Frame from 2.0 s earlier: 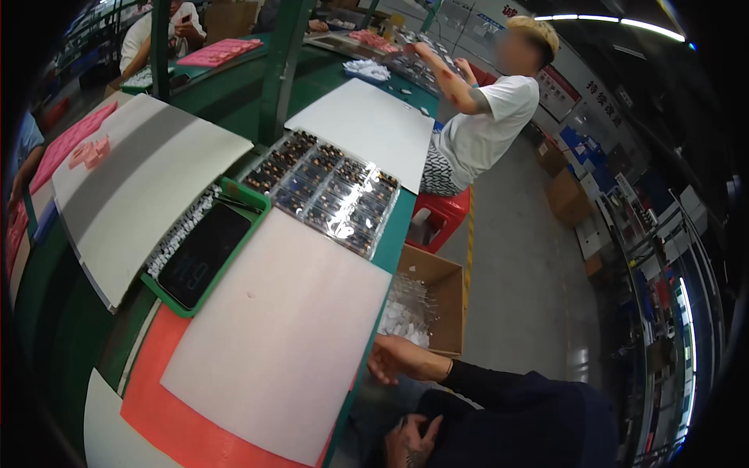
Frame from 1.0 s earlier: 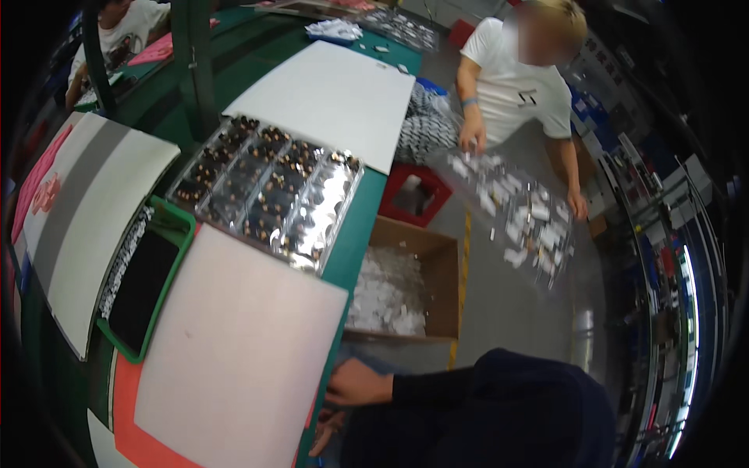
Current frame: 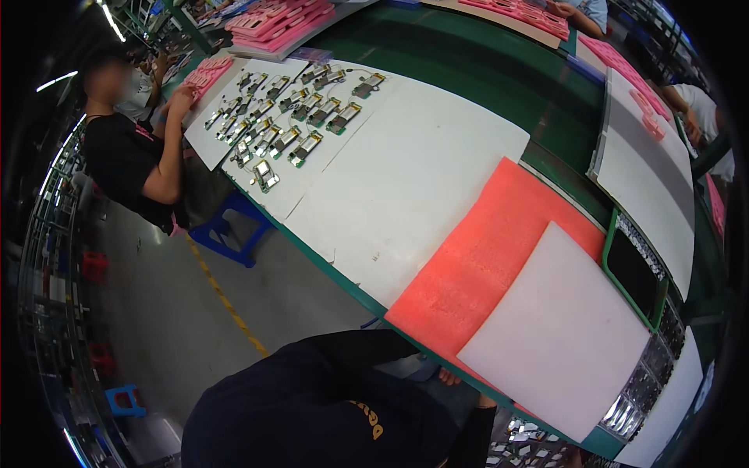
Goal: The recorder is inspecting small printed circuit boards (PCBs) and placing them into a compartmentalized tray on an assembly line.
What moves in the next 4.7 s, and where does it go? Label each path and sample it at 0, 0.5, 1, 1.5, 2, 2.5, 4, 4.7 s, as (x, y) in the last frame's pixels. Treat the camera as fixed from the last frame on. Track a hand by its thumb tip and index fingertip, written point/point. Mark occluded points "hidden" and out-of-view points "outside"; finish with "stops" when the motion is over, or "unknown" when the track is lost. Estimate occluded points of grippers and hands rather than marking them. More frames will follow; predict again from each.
clear compartment tray of circuit boards: (536, 445) (536, 445) (536, 445) (534, 442) (542, 449) (551, 460) stops
small green circuit board with wires: hidden hidden hidden hidden hidden outside outside (494, 435)
left hand: (508, 240)/(545, 258) (454, 344)/(438, 360) (484, 430)/(488, 428) (541, 370)/(536, 362) (542, 372)/(538, 367) (529, 394)/(530, 386) (492, 441)/(498, 438) (501, 430)/(508, 426)
right hand: (487, 381)/(476, 370) (467, 357)/(478, 348) outside outside outside outside outside (493, 450)/(494, 448)

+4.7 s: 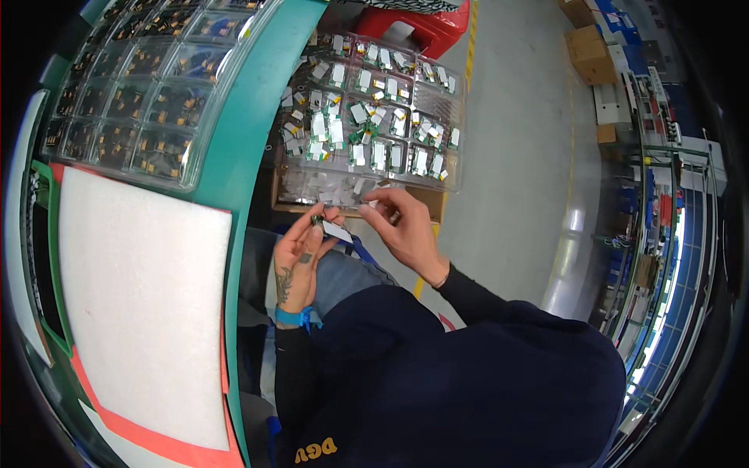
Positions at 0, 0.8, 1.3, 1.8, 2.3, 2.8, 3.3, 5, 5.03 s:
small green circuit board with wires: (335, 229) (319, 221) (323, 220) (320, 218) (419, 109) outside hidden hidden hidden
small green circuit board with wires: hidden hidden hidden hidden hidden hidden (441, 165) (325, 222) (325, 223)
left hand: (322, 230)/(321, 203) (319, 227)/(323, 204) (325, 230)/(321, 204) (310, 230)/(308, 202) (329, 242)/(331, 206) (318, 231)/(324, 203) (304, 226)/(318, 208) (328, 238)/(325, 212) (327, 238)/(325, 212)
right hand: (363, 215)/(363, 206) (337, 230)/(334, 223) (340, 230)/(341, 228) (385, 201)/(381, 200) (445, 83)/(434, 84) outside (450, 146)/(456, 154) (339, 234)/(334, 230) (339, 233)/(334, 230)

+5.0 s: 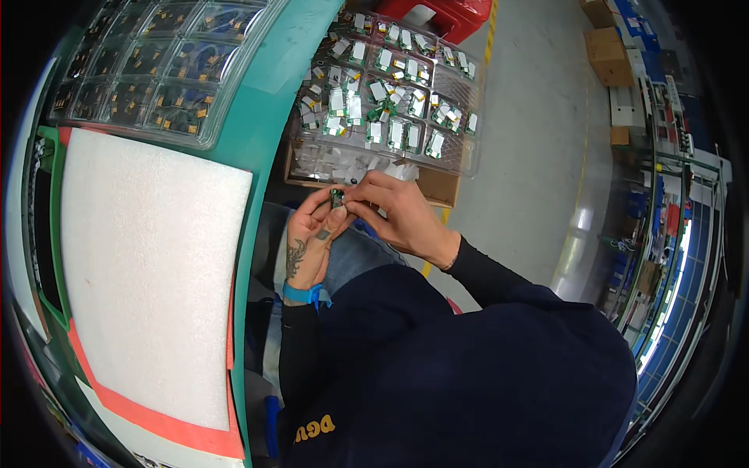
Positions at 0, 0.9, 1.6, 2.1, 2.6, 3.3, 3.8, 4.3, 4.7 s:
small green circuit board with wires: (338, 199) (343, 202) (336, 201) (338, 201) (337, 203) (340, 206) (341, 201) (338, 191) (357, 203)
left hand: (343, 212)/(341, 186) (355, 222)/(345, 185) (348, 221)/(337, 186) (351, 225)/(335, 185) (353, 224)/(339, 185) (354, 224)/(340, 189) (355, 221)/(338, 185) (333, 211)/(322, 181) (353, 223)/(338, 193)
right hand: (355, 209)/(351, 204) (363, 205)/(360, 201) (352, 206)/(347, 200) (355, 213)/(351, 208) (358, 210)/(352, 206) (357, 213)/(351, 207) (363, 212)/(353, 206) (392, 182)/(391, 176) (380, 185)/(367, 193)

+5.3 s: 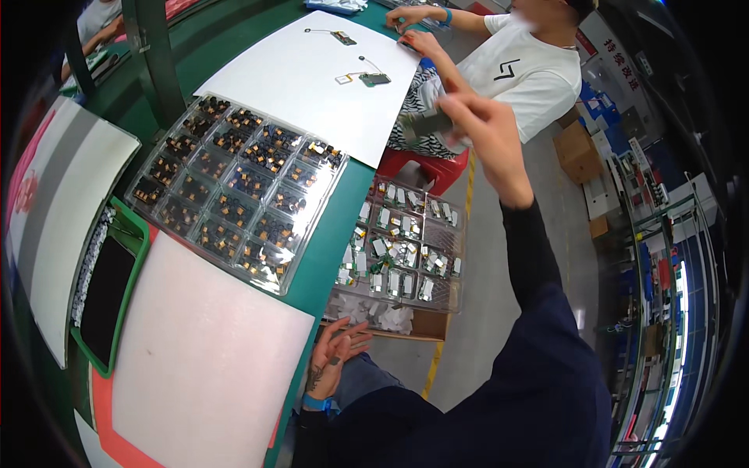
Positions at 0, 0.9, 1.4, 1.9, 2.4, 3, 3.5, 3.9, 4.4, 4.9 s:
small green circuit board with wires: (427, 124) hidden hidden hidden hidden hidden hidden hidden hidden (377, 105)
small green circuit board with wires: (426, 289) (426, 289) (436, 286) (361, 330) (359, 333) (341, 334) (338, 332) (337, 330) (346, 331) (362, 337)
left hand: (349, 341)/(349, 318) (335, 332)/(344, 319) (339, 332)/(346, 320) (358, 344)/(355, 328) (333, 328)/(331, 314) (341, 341)/(342, 321) (341, 340)/(339, 320) (338, 338)/(338, 320) (339, 335)/(334, 316) (359, 350)/(350, 327)
right hand: (446, 106)/(436, 110) (435, 280)/(442, 284) (443, 289)/(441, 293) (375, 338)/(368, 335) (376, 340)/(367, 338) (355, 344)/(354, 340) (353, 344)/(348, 338) (350, 343)/(346, 336) (379, 312)/(376, 314) (375, 321)/(366, 324)

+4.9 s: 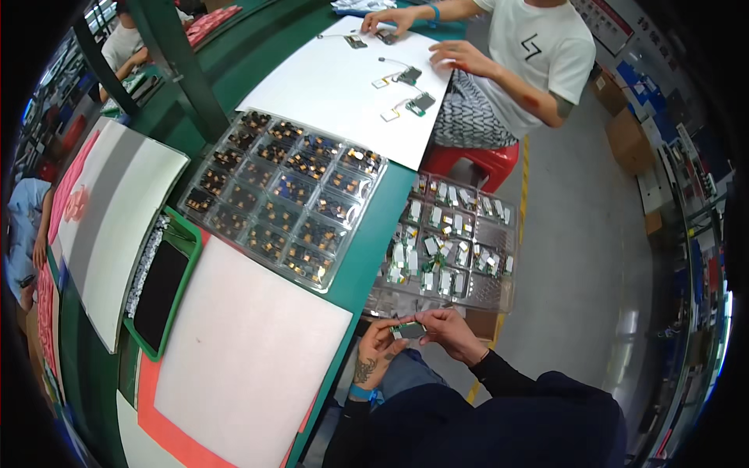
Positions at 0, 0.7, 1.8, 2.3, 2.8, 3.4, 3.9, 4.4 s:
small green circuit board with wires: (408, 331) (379, 82) (407, 140) stops
small green circuit board with wires: hidden hidden (458, 281) (463, 288) (468, 285) (464, 285) (456, 290) (482, 288)
left hand: (405, 344)/(398, 322) (383, 321)/(392, 311) (376, 321)/(387, 311) (379, 321)/(389, 311) (380, 321)/(389, 310) (416, 317)/(417, 307) (444, 298)/(448, 283) (440, 296)/(446, 275)
right hand: (423, 316)/(414, 319) (406, 67)/(400, 76) (466, 271)/(471, 270) (462, 279)/(469, 280) (474, 275)/(474, 280) (470, 278)/(468, 277) (463, 285)/(461, 280) (493, 288)/(488, 287)

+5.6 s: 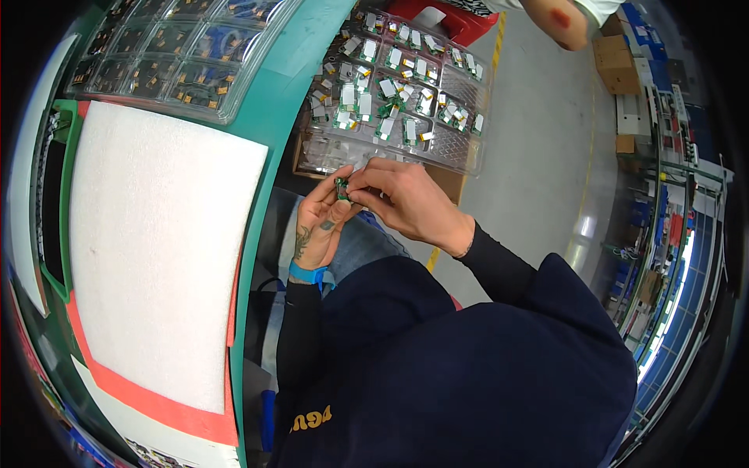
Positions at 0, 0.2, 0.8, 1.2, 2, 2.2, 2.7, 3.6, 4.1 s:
small green circuit board with wires: (343, 188) (341, 188) (344, 176) (364, 196) outside hidden hidden hidden hidden
small green circuit board with wires: hidden hidden hidden hidden hidden hidden (408, 96) (387, 156) (352, 180)
left hand: (347, 204)/(348, 168) (346, 204)/(347, 167) (338, 191)/(336, 159) (358, 215)/(355, 174) (364, 197)/(366, 168) (366, 195)/(367, 167) (361, 198)/(366, 173) (356, 187)/(360, 165) (327, 180)/(340, 161)
right hand: (361, 197)/(358, 193) (360, 199)/(358, 193) (410, 171)/(406, 173) (385, 180)/(377, 195) outside outside (415, 86)/(417, 98) (400, 151)/(388, 142) (376, 180)/(358, 165)

